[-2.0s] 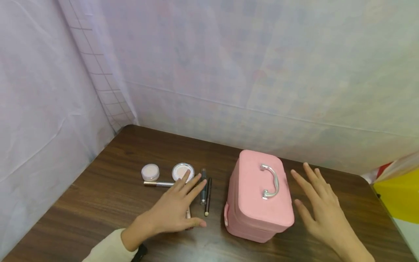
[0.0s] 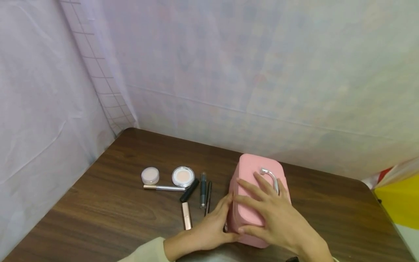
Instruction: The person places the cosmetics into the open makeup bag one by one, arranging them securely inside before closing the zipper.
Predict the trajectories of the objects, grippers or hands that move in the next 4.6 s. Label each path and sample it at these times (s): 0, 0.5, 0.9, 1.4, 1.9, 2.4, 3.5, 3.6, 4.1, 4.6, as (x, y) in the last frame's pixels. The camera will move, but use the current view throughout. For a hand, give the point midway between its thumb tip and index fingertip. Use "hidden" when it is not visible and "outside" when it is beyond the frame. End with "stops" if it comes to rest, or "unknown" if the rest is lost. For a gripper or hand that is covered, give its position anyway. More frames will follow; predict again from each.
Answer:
pink makeup case with silver handle: (258, 200) (258, 200) (259, 200) (260, 198) (260, 199) (261, 199) (274, 200) (275, 200) (280, 203) (280, 203)
right hand: (241, 211) (240, 212) (241, 211) (248, 209) (258, 206) (275, 202) (320, 199) (323, 200) (337, 200) (336, 194)

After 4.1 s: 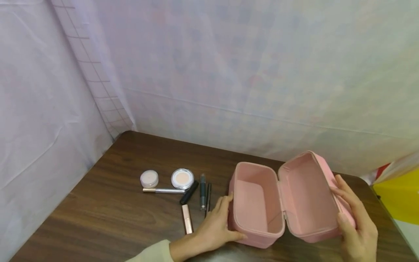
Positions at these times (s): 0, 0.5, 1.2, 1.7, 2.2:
left hand: (246, 211) (245, 211) (244, 209) (238, 208) (209, 190)
right hand: (337, 198) (336, 192) (345, 194) (347, 193) (349, 192)

